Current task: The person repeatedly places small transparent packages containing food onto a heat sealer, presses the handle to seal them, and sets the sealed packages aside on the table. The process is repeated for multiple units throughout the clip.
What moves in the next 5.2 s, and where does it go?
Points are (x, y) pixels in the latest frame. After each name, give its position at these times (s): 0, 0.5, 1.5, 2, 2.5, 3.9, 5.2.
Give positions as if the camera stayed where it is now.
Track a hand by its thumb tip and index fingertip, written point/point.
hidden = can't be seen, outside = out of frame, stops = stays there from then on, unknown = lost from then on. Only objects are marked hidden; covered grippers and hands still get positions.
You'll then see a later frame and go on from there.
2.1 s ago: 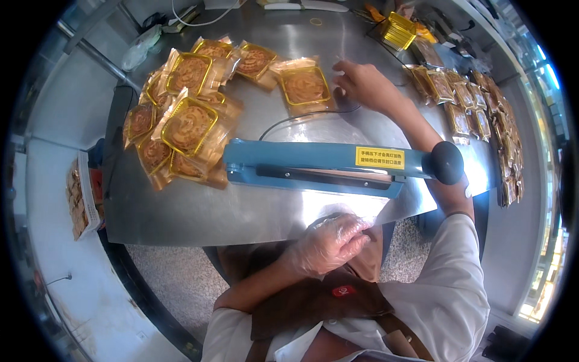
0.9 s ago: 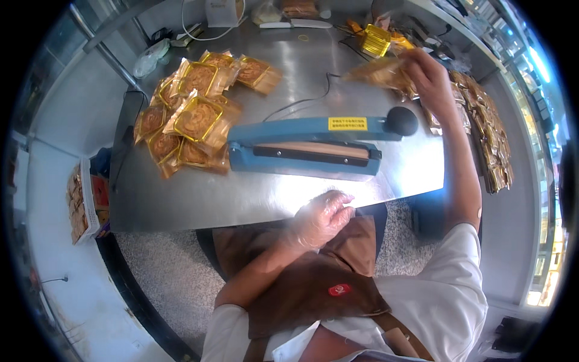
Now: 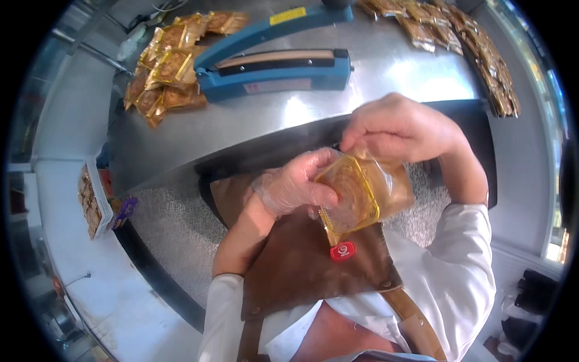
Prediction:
blue heat sealer with hinged handle: (267, 32) (267, 32) (267, 32) (267, 32) (267, 32) (271, 45) (271, 35)
clear packet with pastry in gold tray: (360, 192) (340, 155) (302, 106) (297, 77) (288, 75) (292, 83) (287, 82)
left hand: (336, 204)/(352, 164) (334, 170)/(325, 145) (300, 110)/(284, 89) (292, 88)/(268, 66) (292, 94)/(290, 74) (293, 99)/(290, 80) (282, 99)/(276, 79)
right hand: (367, 147)/(353, 147) (365, 92)/(357, 88) (325, 106)/(337, 72) (315, 88)/(315, 62) (321, 76)/(320, 51) (348, 45)/(344, 34) (337, 28)/(331, 10)

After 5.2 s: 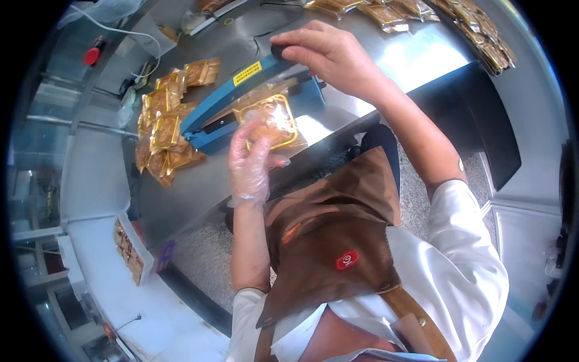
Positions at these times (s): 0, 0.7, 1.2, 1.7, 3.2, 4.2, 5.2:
clear packet with pastry in gold tray: (269, 120) (374, 83) (354, 26) stops
clear packet with pastry in gold tray: (201, 72) (201, 72) (201, 72) (201, 72) (328, 159) (295, 112) (284, 113)
left hand: (268, 138)/(259, 120) (351, 153)/(326, 114) (296, 166)/(281, 140) (285, 157)/(279, 147) (311, 181)/(313, 160) (276, 135)/(266, 111) (272, 133)/(270, 115)
right hand: (291, 55)/(278, 39) (386, 84)/(381, 93) (357, 45)/(354, 48) (232, 58)/(233, 47) (322, 103)/(309, 94) (294, 115)/(285, 97) (288, 113)/(278, 91)

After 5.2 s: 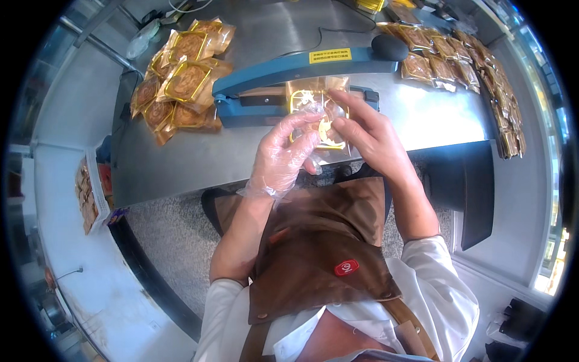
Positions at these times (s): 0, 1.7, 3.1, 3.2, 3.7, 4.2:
blue heat sealer with hinged handle: (303, 64) (306, 81) (298, 63) stops
clear packet with pastry in gold tray: (318, 116) (317, 128) (373, 157) (386, 147) (439, 67) (439, 67)
left hand: (316, 136)/(320, 116) (311, 150)/(313, 127) (360, 179)/(366, 156) (371, 176)/(370, 142) (329, 166)/(318, 134) (340, 159)/(343, 148)
right hand: (340, 123)/(336, 96) (380, 92)/(377, 79) (388, 161)/(377, 165) (402, 146)/(391, 148) (437, 76)/(430, 79) (344, 36)/(341, 41)

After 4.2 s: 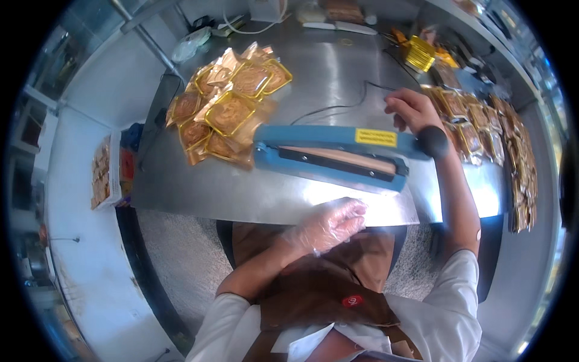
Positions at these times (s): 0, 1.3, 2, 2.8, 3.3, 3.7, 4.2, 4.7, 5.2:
clear packet with pastry in gold tray: (251, 81) (288, 72) (423, 229) (363, 245) (359, 227) (354, 226) (352, 216) (365, 197) (354, 180)
left hand: (359, 222)/(364, 211) (366, 230)/(370, 216) (369, 235)/(371, 194) (361, 252)/(363, 226) (349, 230)/(352, 211) (344, 227)/(344, 205) (342, 218)/(344, 201) (348, 214)/(347, 180) (344, 199)/(344, 169)
right hand: (390, 100)/(385, 103) (323, 51)/(319, 50) (449, 199)/(447, 193) (402, 230)/(397, 210) (380, 207)/(370, 205) (374, 208)/(361, 201) (367, 227)/(364, 213) (381, 205)/(383, 188) (366, 186)/(373, 159)

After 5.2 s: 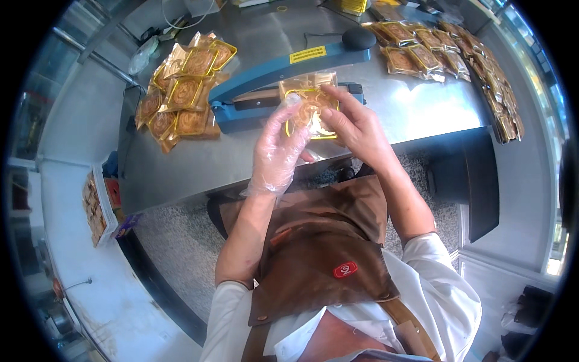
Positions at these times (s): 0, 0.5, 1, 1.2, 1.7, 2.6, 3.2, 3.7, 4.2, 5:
blue heat sealer with hinged handle: (288, 64) (288, 64) (287, 71) (288, 77) (290, 82) (290, 84) (284, 70) (283, 64) stops
clear packet with pastry in gold tray: (309, 109) (304, 111) (305, 112) (305, 115) (306, 117) (306, 117) (304, 115) (367, 149) (444, 90) (450, 90)
left hand: (307, 130)/(300, 106) (306, 137)/(302, 117) (303, 136)/(299, 115) (305, 138)/(301, 117) (305, 139)/(301, 120) (296, 139)/(291, 119) (291, 132)/(287, 115) (347, 173)/(350, 149) (347, 160)/(337, 129) (230, 152)/(226, 142)
right hand: (325, 113)/(326, 90) (376, 89)/(375, 63) (363, 59)/(354, 43) (363, 70)/(357, 56) (362, 77)/(358, 65) (358, 81)/(352, 68) (350, 59)/(344, 41) (374, 161)/(364, 167) (449, 99)/(440, 107) (416, 80)/(411, 87)

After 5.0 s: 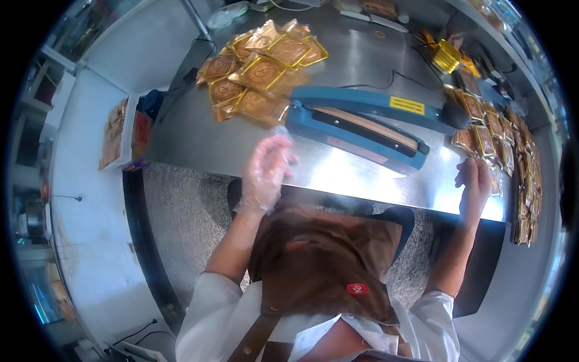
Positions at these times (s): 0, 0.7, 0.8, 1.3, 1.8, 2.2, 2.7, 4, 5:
clear packet with pastry in gold tray: (264, 74) (270, 74) (271, 73) (268, 77) (251, 92) (257, 111) (285, 192) (333, 237) (360, 184)
left hand: (285, 152)/(286, 141) (253, 74)/(251, 60) (254, 75)/(251, 60) (252, 80)/(248, 68) (227, 95)/(225, 81) (216, 96)/(216, 84) (236, 155)/(237, 129) (315, 223)/(324, 198) (342, 209)/(351, 187)
right hand: (472, 162)/(465, 165) (272, 150)/(290, 118) (257, 127)/(283, 101) (265, 92)/(270, 91) (231, 114)/(237, 114) (242, 150)/(250, 147) (294, 221)/(301, 210) (356, 223)/(359, 211) (385, 174)/(378, 172)

